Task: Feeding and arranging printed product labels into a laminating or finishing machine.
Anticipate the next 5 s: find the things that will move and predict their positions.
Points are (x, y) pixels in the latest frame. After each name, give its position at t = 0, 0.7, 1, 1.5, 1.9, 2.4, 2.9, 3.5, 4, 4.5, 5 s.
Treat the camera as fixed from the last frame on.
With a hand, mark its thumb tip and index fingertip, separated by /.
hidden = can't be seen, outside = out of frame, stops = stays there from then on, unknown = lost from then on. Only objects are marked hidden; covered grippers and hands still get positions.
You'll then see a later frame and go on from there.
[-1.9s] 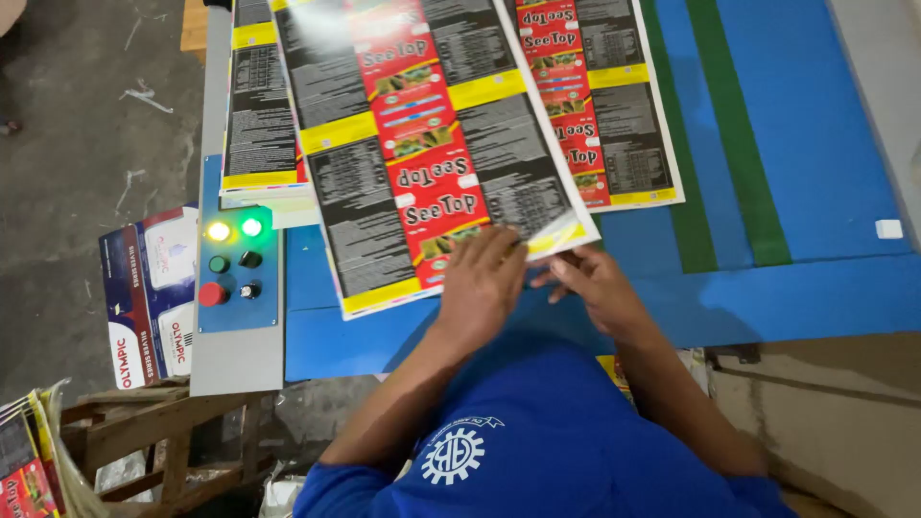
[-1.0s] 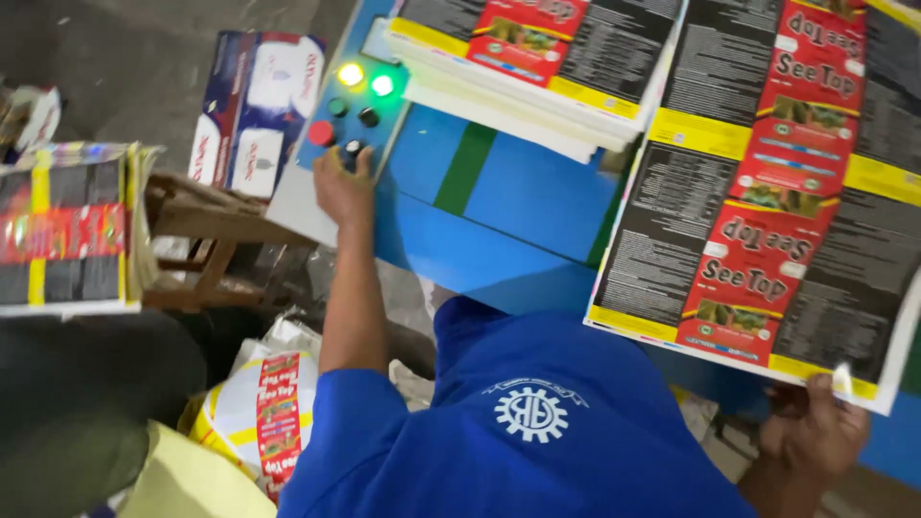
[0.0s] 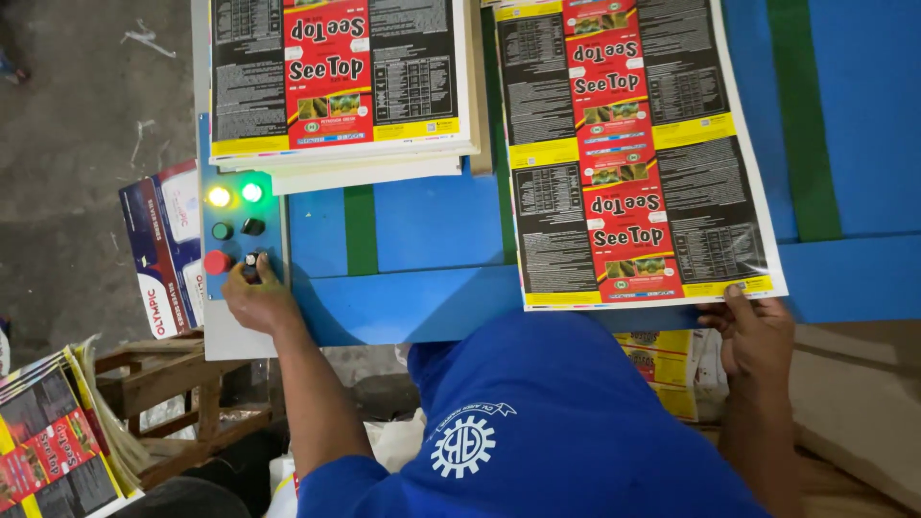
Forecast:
printed SeeTop label sheet: (616, 147) (596, 89) (588, 33) outside outside outside outside outside hidden hidden hidden
printed SeeTop label sheet: (328, 29) (328, 29) outside (232, 13) (146, 29) (416, 90) (598, 150) (583, 89) outside stops
printed SeeTop label sheet: hidden hidden hidden hidden outside outside outside outside (366, 22) (476, 90) (605, 105)
left hand: (264, 257)/(242, 268) (366, 188)/(336, 166) (421, 181)/(375, 127) (400, 180)/(385, 165) (449, 182)/(450, 159) (522, 235)/(514, 212) (424, 175)/(395, 133) (397, 169)/(396, 164) (457, 193)/(456, 178) (575, 269)/(570, 234) (431, 170)/(390, 119)
right hand: (734, 286)/(729, 277) (696, 217)/(690, 213) (699, 180)/(693, 170) (667, 227)/(668, 204) (606, 207)/(598, 187) (679, 227)/(683, 206) (735, 278)/(745, 263) (695, 205)/(695, 193) (653, 230)/(652, 208) (636, 232)/(633, 212) (741, 263)/(744, 244)

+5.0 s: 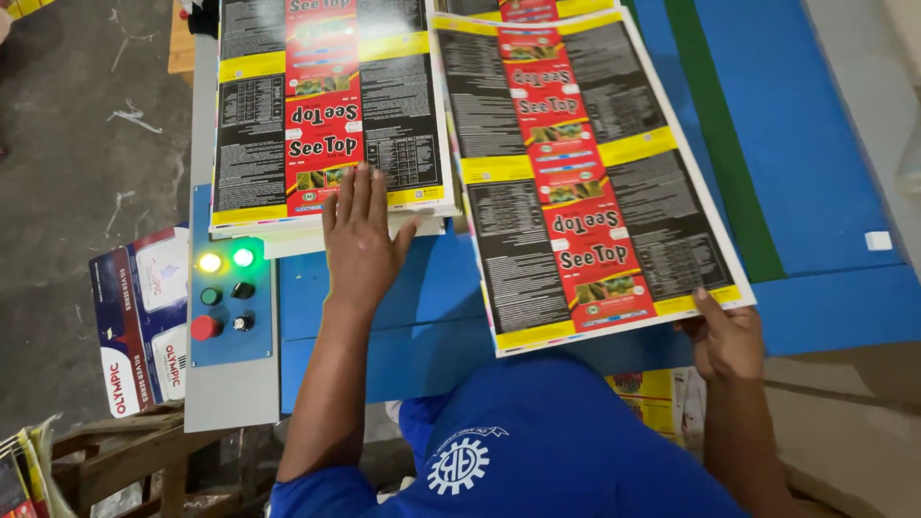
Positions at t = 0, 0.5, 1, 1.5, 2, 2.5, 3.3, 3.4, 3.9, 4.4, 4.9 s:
printed SeeTop label sheet: (566, 158) (578, 189) (560, 166) (522, 1) (522, 1) (522, 1) (522, 1) (522, 1) (522, 1) (522, 1) hidden
printed SeeTop label sheet: (322, 58) (321, 52) (327, 64) (277, 74) (284, 190) (504, 162) (557, 210) (553, 203) (553, 160) (572, 91) (572, 91)
printed SeeTop label sheet: hidden hidden hidden hidden (131, 126) (131, 126) (242, 97) (220, 94) (335, 93) (353, 97) (437, 147)
left hand: (415, 218)/(377, 175) (396, 210)/(386, 190) (386, 206)/(385, 208) (403, 225)/(401, 208) (562, 317)/(555, 296) (432, 226)/(431, 206) (395, 203)/(391, 198) (400, 203)/(395, 189) (415, 228)/(409, 220) (415, 242)/(411, 228) (561, 305)/(558, 274)
right hand: (699, 291)/(699, 274) (697, 306)/(697, 293) (666, 276)/(666, 268) (653, 267)/(654, 249) (604, 276)/(586, 271) (707, 285)/(702, 276) (718, 329)/(714, 321) (713, 324)/(709, 316) (679, 278)/(671, 274) (655, 255)/(655, 240) (590, 273)/(578, 260)

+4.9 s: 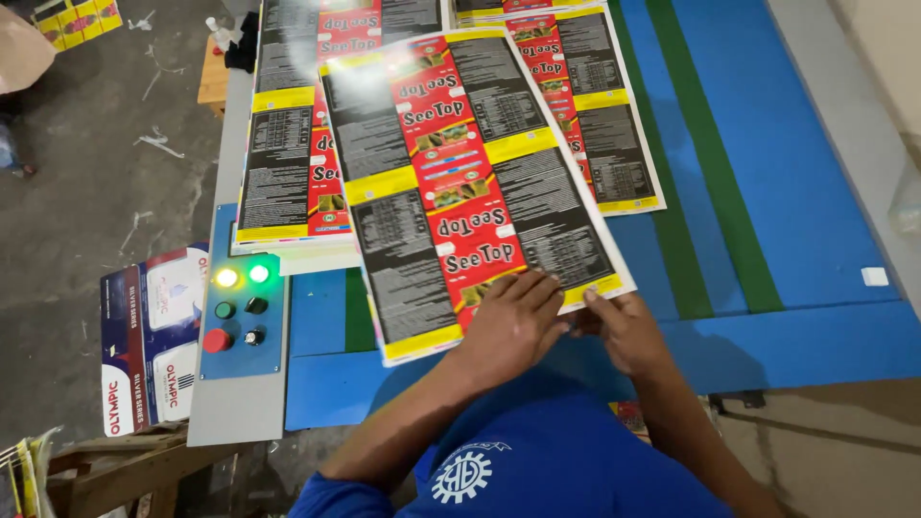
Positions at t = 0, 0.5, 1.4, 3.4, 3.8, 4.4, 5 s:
printed SeeTop label sheet: (449, 164) (568, 168) (578, 211) hidden hidden hidden hidden
printed SeeTop label sheet: (295, 98) (295, 98) (344, 80) hidden hidden (534, 205) (575, 102)
printed SeeTop label sheet: hidden hidden hidden (350, 113) (390, 115) (352, 118) (357, 126)
left hand: (560, 322)/(557, 292) (416, 237)/(404, 208) (380, 189)/(375, 189) (456, 246)/(420, 204) (454, 224)/(446, 220) (405, 236)/(401, 237) (408, 257)/(407, 246)
right hand: (589, 294)/(578, 281) (695, 315)/(688, 309) (694, 336)/(686, 329) unknown

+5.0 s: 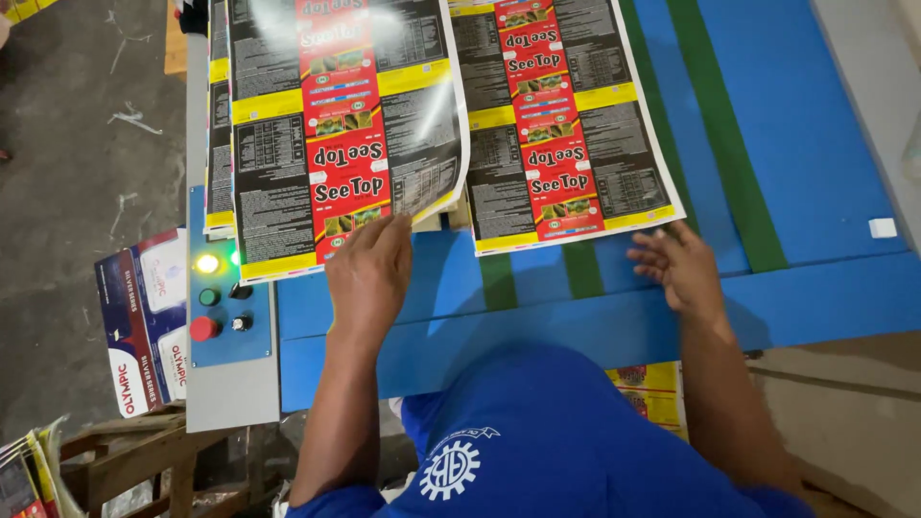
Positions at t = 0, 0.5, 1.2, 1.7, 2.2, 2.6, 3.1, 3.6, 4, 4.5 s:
printed SeeTop label sheet: (340, 92) (418, 138) (559, 147) (583, 178) (564, 164) (548, 122) (568, 78) stops
printed SeeTop label sheet: (219, 101) (219, 101) (219, 101) (309, 58) (340, 85) (327, 93) (393, 128) (503, 129) (565, 151) (570, 173)
printed SeeTop label sheet: hidden hidden hidden hidden (218, 117) (218, 117) (218, 117) (218, 117) (218, 117) (310, 47)
left hand: (406, 233)/(405, 222) (535, 291)/(535, 268) (406, 219)/(375, 179) (386, 200)/(377, 184) (412, 214)/(405, 211) (405, 226)/(403, 217) (514, 280)/(514, 260) (440, 229)/(437, 206) (421, 230)/(374, 178) (363, 179)/(364, 178)
right hand: (658, 232)/(654, 219) (561, 281)/(548, 268) (694, 290)/(688, 283) (706, 304)/(699, 297) (680, 288)/(673, 284) (655, 235)/(646, 230) (582, 275)/(570, 258) (651, 266)/(643, 260) (695, 288)/(685, 282) (694, 300)/(684, 295)

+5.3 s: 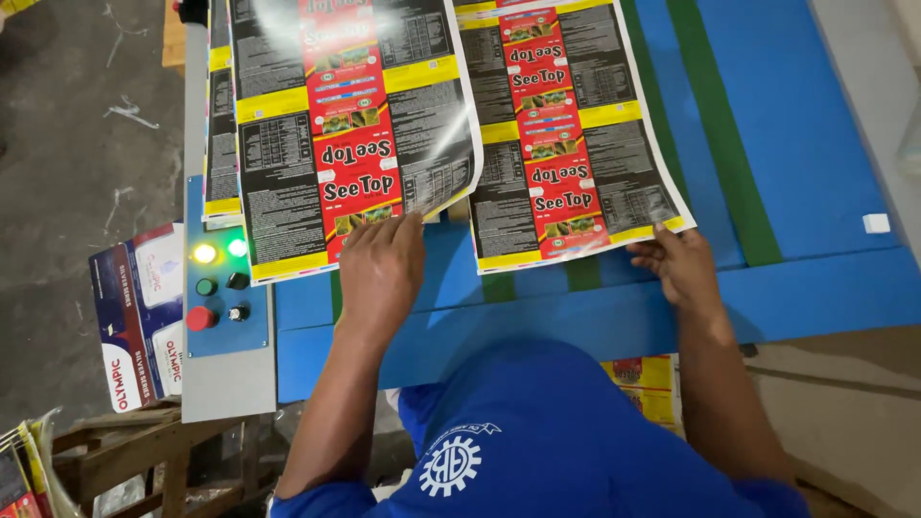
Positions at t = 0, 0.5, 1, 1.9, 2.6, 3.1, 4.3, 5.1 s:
printed SeeTop label sheet: (550, 124) (574, 58) (574, 58) (574, 58) hidden hidden hidden hidden
printed SeeTop label sheet: (345, 89) (396, 119) (486, 146) (578, 178) (557, 144) (541, 100) stops
printed SeeTop label sheet: (220, 101) (220, 101) (220, 101) (312, 48) (324, 52) (326, 63) (588, 153) (569, 171)
printed SeeTop label sheet: hidden hidden hidden hidden hidden (216, 116) (216, 116) (340, 88)
left hand: (416, 231)/(414, 221) (501, 281)/(503, 261) (473, 255)/(469, 228) (386, 195)/(373, 180) (381, 207)/(378, 205) (392, 217)/(393, 202) (387, 223)/(360, 188) (411, 228)/(404, 227)
right hand: (659, 228)/(650, 225) (589, 276)/(579, 257) (643, 275)/(639, 263) (702, 301)/(696, 293) (666, 255)/(663, 248) (635, 264)/(636, 245) (715, 296)/(708, 287) (690, 297)/(681, 290)

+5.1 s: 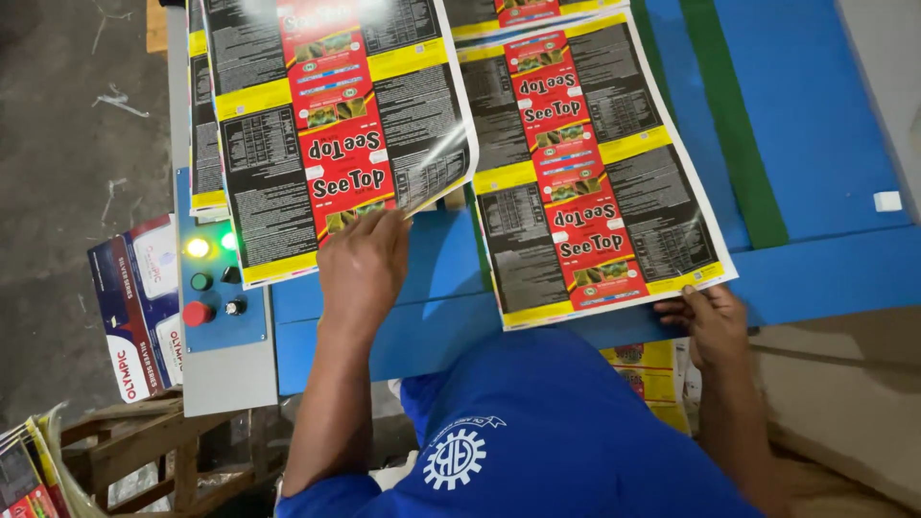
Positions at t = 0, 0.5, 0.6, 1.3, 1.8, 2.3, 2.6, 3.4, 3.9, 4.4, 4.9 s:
printed SeeTop label sheet: (566, 161) (547, 111) (547, 106) (527, 14) (527, 14) (527, 14) (527, 14) hidden hidden hidden hidden
printed SeeTop label sheet: (330, 81) (330, 82) (331, 82) (427, 137) (560, 130) (577, 171) (578, 169) (548, 103) (565, 58) stops
printed SeeTop label sheet: (203, 101) (203, 101) (203, 101) (203, 101) (203, 101) (298, 34) (305, 34) (329, 74) (396, 112) (487, 119) (567, 149)
left hand: (407, 223)/(399, 222) (403, 224)/(396, 221) (402, 226)/(395, 226) (537, 292)/(533, 257) (397, 205)/(366, 170) (378, 197)/(365, 180) (358, 174)/(354, 183) (405, 222)/(398, 214) (510, 277)/(510, 258) (464, 235)/(456, 209) (405, 220)/(360, 171)
right hand: (688, 287)/(679, 280) (649, 229)/(642, 226) (650, 230)/(645, 220) (586, 263)/(575, 256) (695, 275)/(690, 266) (703, 293)/(696, 282) (699, 292)/(690, 283) (649, 215)/(643, 207) (575, 269)/(564, 252) (639, 255)/(636, 246) (687, 280)/(684, 269)

